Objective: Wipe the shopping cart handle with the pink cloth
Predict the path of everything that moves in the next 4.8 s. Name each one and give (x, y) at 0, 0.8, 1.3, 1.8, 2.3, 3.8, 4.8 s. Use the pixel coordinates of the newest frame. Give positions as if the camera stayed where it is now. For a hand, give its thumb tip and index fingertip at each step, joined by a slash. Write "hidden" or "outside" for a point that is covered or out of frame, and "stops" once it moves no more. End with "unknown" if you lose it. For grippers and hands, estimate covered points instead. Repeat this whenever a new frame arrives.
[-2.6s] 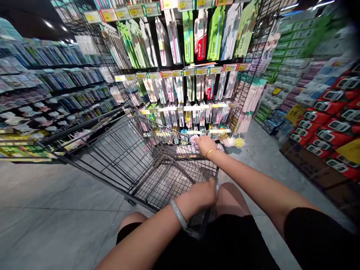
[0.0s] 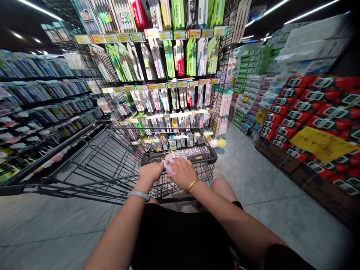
black wire shopping cart: (132, 164) (142, 163) (143, 164) (143, 164) (144, 165) stops
pink cloth: (170, 164) (190, 162) (176, 159) (201, 161) (194, 153) (169, 163) (153, 171)
right hand: (168, 175)/(170, 164) (171, 158)/(176, 162) (178, 156)/(182, 161) (183, 155)/(187, 161) (198, 143)/(195, 150) (184, 155)/(187, 160) (157, 164)/(162, 169)

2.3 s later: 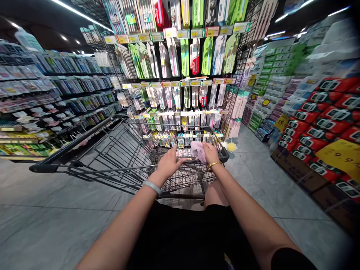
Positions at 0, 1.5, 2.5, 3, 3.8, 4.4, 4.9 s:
pink cloth: (199, 151) (172, 157) (157, 162) (148, 166) (97, 170) (126, 172) (147, 171)
left hand: (187, 159)/(179, 148) (178, 162)/(175, 154) (157, 166)/(155, 157) (148, 171)/(147, 161) (110, 169)/(99, 165) (131, 171)/(123, 169) (149, 170)/(154, 167)
right hand: (203, 141)/(199, 148) (188, 151)/(191, 157) (162, 157)/(166, 162) (163, 158)/(169, 164) (148, 162)/(157, 167) (148, 161)/(157, 166) (152, 180)/(149, 169)

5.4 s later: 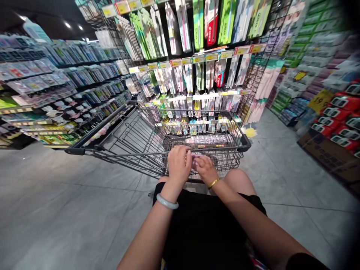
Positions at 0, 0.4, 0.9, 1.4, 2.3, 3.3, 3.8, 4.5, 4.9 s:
pink cloth: (195, 159) (204, 154) (210, 153) (226, 152) (238, 158) (221, 154) (231, 147) (226, 145) (219, 150)
left hand: (189, 153)/(190, 151) (199, 152)/(197, 150) (199, 153)/(197, 150) (219, 150)/(216, 143) (223, 153)/(219, 147) (227, 158)/(218, 136) (231, 152)/(230, 142) (223, 148)/(224, 142) (212, 151)/(215, 148)
right hand: (197, 168)/(191, 167) (206, 161)/(198, 159) (217, 159)/(209, 157) (230, 161)/(223, 156) (246, 157)/(246, 153) (221, 139)/(217, 141) (228, 129)/(222, 131) (221, 139)/(222, 142) (221, 139)/(222, 142)

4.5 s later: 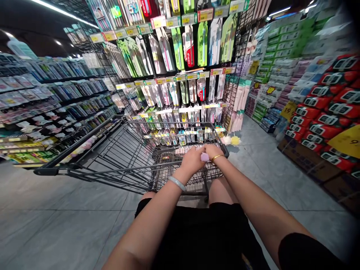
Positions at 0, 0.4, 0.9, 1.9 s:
black wire shopping cart: (146, 156) (149, 156) (152, 158) (155, 159)
pink cloth: (205, 157) (198, 162) (186, 164) (134, 170)
left hand: (203, 159)/(203, 153) (192, 163)/(195, 160) (182, 168)/(186, 164) (136, 174)/(134, 162)
right hand: (203, 150)/(204, 153) (202, 150)/(204, 153) (186, 152)/(186, 156) (156, 160)/(162, 165)

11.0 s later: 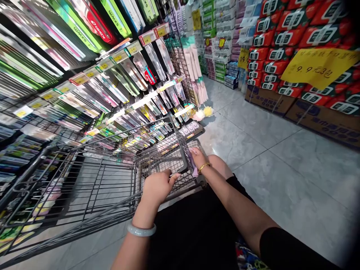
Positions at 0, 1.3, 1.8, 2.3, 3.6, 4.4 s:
black wire shopping cart: (118, 180) (118, 180) (118, 178) (117, 179) (112, 185) (111, 184)
pink cloth: hidden (187, 155) (188, 158) (185, 157) (184, 153) (178, 169)
left hand: (178, 173)/(168, 179) (193, 169)/(181, 176) (188, 172)/(179, 179) (184, 180)/(177, 186) (179, 198)/(173, 203) (180, 195)/(172, 190)

